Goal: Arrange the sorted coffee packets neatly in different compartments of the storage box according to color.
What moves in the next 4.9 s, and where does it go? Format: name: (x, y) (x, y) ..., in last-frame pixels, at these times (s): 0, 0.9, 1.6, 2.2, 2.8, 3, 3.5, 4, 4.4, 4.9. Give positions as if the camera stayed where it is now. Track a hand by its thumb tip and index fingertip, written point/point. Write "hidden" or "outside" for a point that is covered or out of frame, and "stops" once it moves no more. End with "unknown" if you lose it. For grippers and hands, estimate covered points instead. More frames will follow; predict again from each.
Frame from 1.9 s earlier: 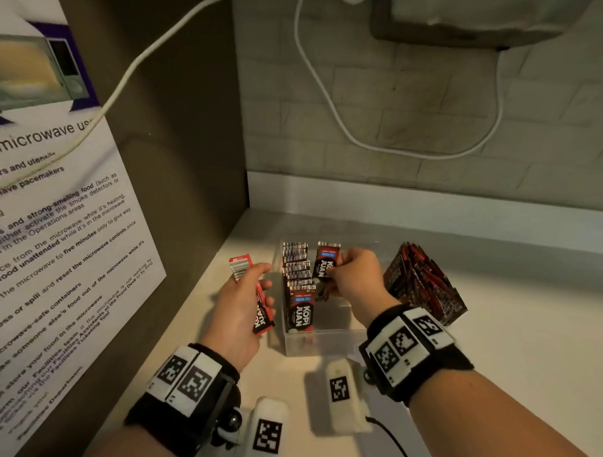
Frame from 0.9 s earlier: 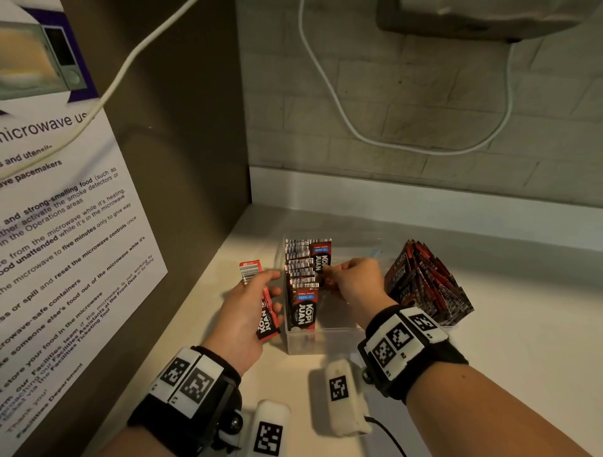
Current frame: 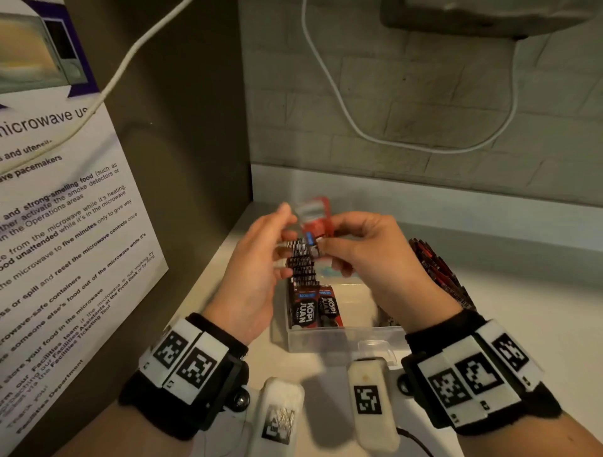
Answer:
Kopi Juan coffee packet: (328, 307) (328, 307) (334, 289) (338, 275) (327, 262) (324, 261) hidden hidden hidden hidden
Kopi Juan coffee packet: (317, 229) (338, 280) (339, 276) (340, 272) (327, 262) stops
bunch of red coffee packets: (413, 274) (413, 274) (413, 274) (413, 274) (413, 274) (413, 274) (413, 274) (413, 274) (413, 274) (426, 289)
left hand: (292, 209)/(304, 219) (289, 255)/(281, 254) (307, 315)/(291, 261) (306, 312)/(302, 260) (307, 314)/(302, 259) (310, 310)/(301, 258) (309, 310)/(294, 258) (317, 266)/(291, 212) (456, 328)/(391, 251) (447, 335)/(404, 276)
right hand: (317, 244)/(311, 234) (345, 286)/(351, 274) (324, 301)/(327, 304) (341, 271)/(339, 271) (324, 275)/(329, 280) (328, 275)/(335, 279) (322, 275)/(333, 282) (343, 229)/(354, 231) (432, 216)/(424, 212) (407, 256)/(397, 241)

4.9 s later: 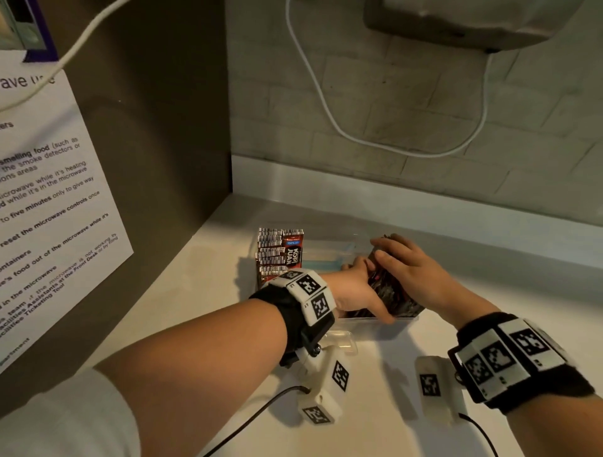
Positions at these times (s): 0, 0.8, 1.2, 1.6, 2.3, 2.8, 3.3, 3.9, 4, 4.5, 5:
bunch of red coffee packets: (384, 283) (381, 274) (383, 272) (381, 273) (358, 255) (325, 246) (324, 236) (273, 221) (288, 238) (322, 239) (295, 224)
left hand: (404, 328)/(372, 273) (374, 284)/(374, 260) (370, 296)/(380, 280) (364, 294)/(377, 284) (361, 259)/(374, 238) (336, 246)/(349, 230) (346, 245)/(351, 229) (282, 187)/(261, 170) (303, 203)/(279, 173) (337, 190)/(328, 171) (318, 189)/(299, 167)
right hand: (374, 252)/(366, 238) (373, 293)/(366, 247) (369, 297)/(368, 252) (375, 305)/(367, 254) (360, 274)/(385, 220) (315, 260)/(337, 234) (322, 274)/(331, 233) (360, 248)/(349, 211) (370, 224)/(361, 175) (359, 139)/(349, 128) (290, 256)/(317, 236)

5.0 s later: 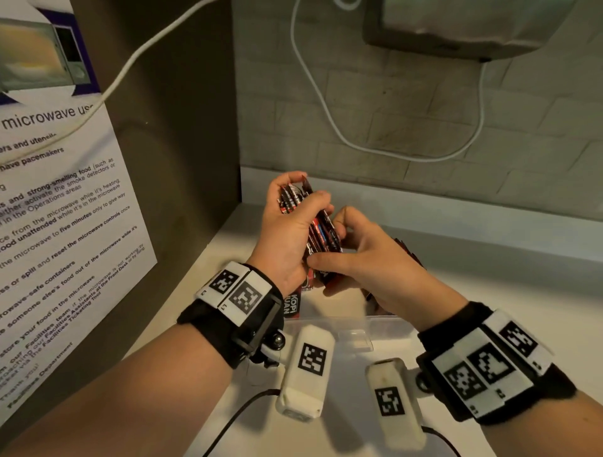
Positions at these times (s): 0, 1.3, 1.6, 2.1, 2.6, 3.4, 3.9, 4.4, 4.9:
bunch of red coffee packets: (312, 229) (318, 222) (301, 229) (271, 223) (293, 231) (232, 239) (238, 240) (261, 238) (253, 237)
Kopi Juan coffee packet: hidden hidden hidden (353, 212) (341, 215) (309, 261) stops
Kopi Juan coffee packet: hidden hidden hidden hidden hidden (242, 231) (250, 233) (278, 231) (337, 232)
left hand: (331, 196)/(312, 177) (357, 226)/(329, 199) (326, 215)/(342, 208) (303, 217)/(287, 202) (328, 229)/(317, 210) (258, 222)/(263, 221) (267, 226)/(269, 222) (282, 229)/(290, 225) (286, 229)/(282, 222)
right hand: (308, 259)/(332, 239) (314, 259)/(332, 234) (320, 242)/(330, 232) (366, 220)/(364, 214) (344, 200)/(349, 200) (311, 272)/(316, 264) (304, 271)/(313, 268) (325, 233)/(336, 235) (333, 240)/(346, 234)

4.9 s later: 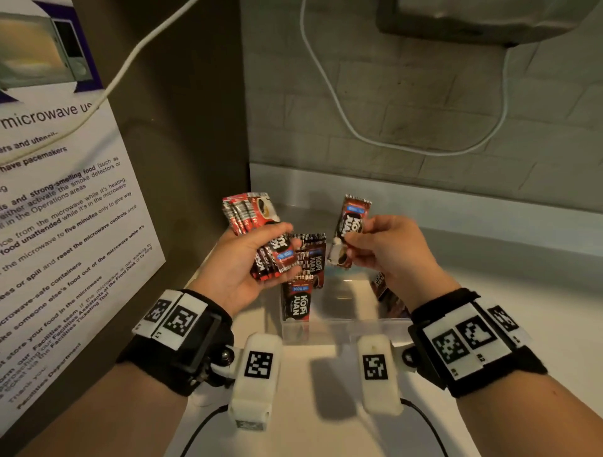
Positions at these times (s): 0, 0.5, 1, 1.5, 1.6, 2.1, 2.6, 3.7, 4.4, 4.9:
bunch of red coffee packets: (261, 236) (249, 235) (249, 237) (257, 233) (260, 235) (259, 234) (279, 237) (252, 240) stops
Kopi Juan coffee packet: (349, 231) (317, 265) (318, 263) (320, 266) (319, 263) (317, 262) hidden hidden hidden hidden
Kopi Juan coffee packet: (274, 234) (261, 231) (263, 232) (272, 230) (275, 231) (274, 231) (297, 230) (326, 271) (320, 266) (321, 265)
left hand: (295, 228)/(291, 221) (279, 225)/(273, 219) (281, 227)/(276, 221) (278, 222)/(278, 220) (280, 222)/(280, 221) (280, 224)/(281, 221) (303, 226)/(302, 220) (280, 224)/(274, 214) (277, 223)/(272, 214) (277, 217)/(277, 222)
right hand: (344, 239)/(358, 233) (319, 277)/(326, 270) (323, 275)/(325, 272) (321, 273)/(334, 261) (320, 268)/(330, 264) (314, 261)/(328, 262) (305, 235)/(312, 238) (328, 267)/(327, 258) (317, 270)/(328, 246) (319, 271)/(321, 250)

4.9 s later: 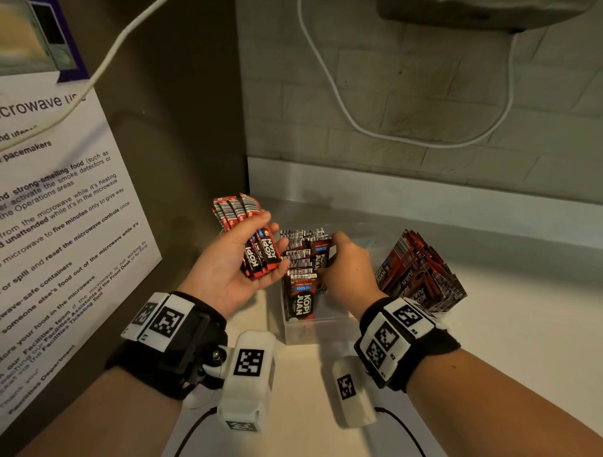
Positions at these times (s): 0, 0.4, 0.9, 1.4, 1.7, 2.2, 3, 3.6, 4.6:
bunch of red coffee packets: (250, 236) (254, 234) (295, 234) (289, 233) (291, 229) (283, 232) (266, 222) (243, 215) (251, 248)
pair of Kopi Juan coffee packets: hidden hidden hidden (319, 227) (322, 223) (338, 215) (315, 227) (365, 239) (324, 266)
Kopi Juan coffee packet: hidden hidden hidden hidden hidden (301, 232) (278, 224) (257, 219) (260, 251)
left hand: (276, 213)/(276, 218) (275, 218)/(281, 218) (310, 208)/(320, 217) (302, 209)/(306, 212) (312, 228)/(308, 214) (303, 232)/(306, 219) (304, 217)/(295, 198) (281, 202)/(269, 194) (280, 237)/(275, 235)
right hand: (319, 267)/(322, 245) (321, 267)/(336, 235) (306, 231)/(313, 225) (311, 228)/(308, 221) (313, 222)/(309, 212) (335, 215)/(330, 206) (334, 220)/(323, 215) (365, 241)/(364, 234) (320, 276)/(322, 264)

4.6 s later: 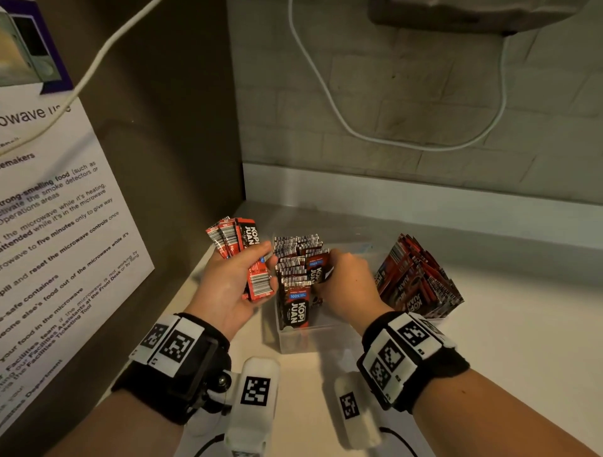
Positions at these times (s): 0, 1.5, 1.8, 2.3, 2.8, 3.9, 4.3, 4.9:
bunch of red coffee packets: (244, 256) (282, 236) (276, 241) (227, 228) (230, 240) (287, 236) (289, 241) (287, 234)
Kopi Juan coffee packet: (253, 259) (303, 240) (319, 234) (344, 263) (319, 283) (318, 296) stops
left hand: (274, 245)/(268, 242) (302, 208)/(310, 212) (307, 228)/(303, 217) (219, 188)/(235, 201) (232, 194)/(245, 217) (305, 231)/(305, 221) (304, 223)/(306, 226) (278, 213)/(284, 207)
right hand: (316, 283)/(317, 270) (284, 254)/(303, 229) (319, 256)/(317, 243) (351, 270)/(348, 268) (318, 293)/(329, 282) (297, 231)/(305, 230) (312, 236)/(310, 232) (310, 234)/(307, 228)

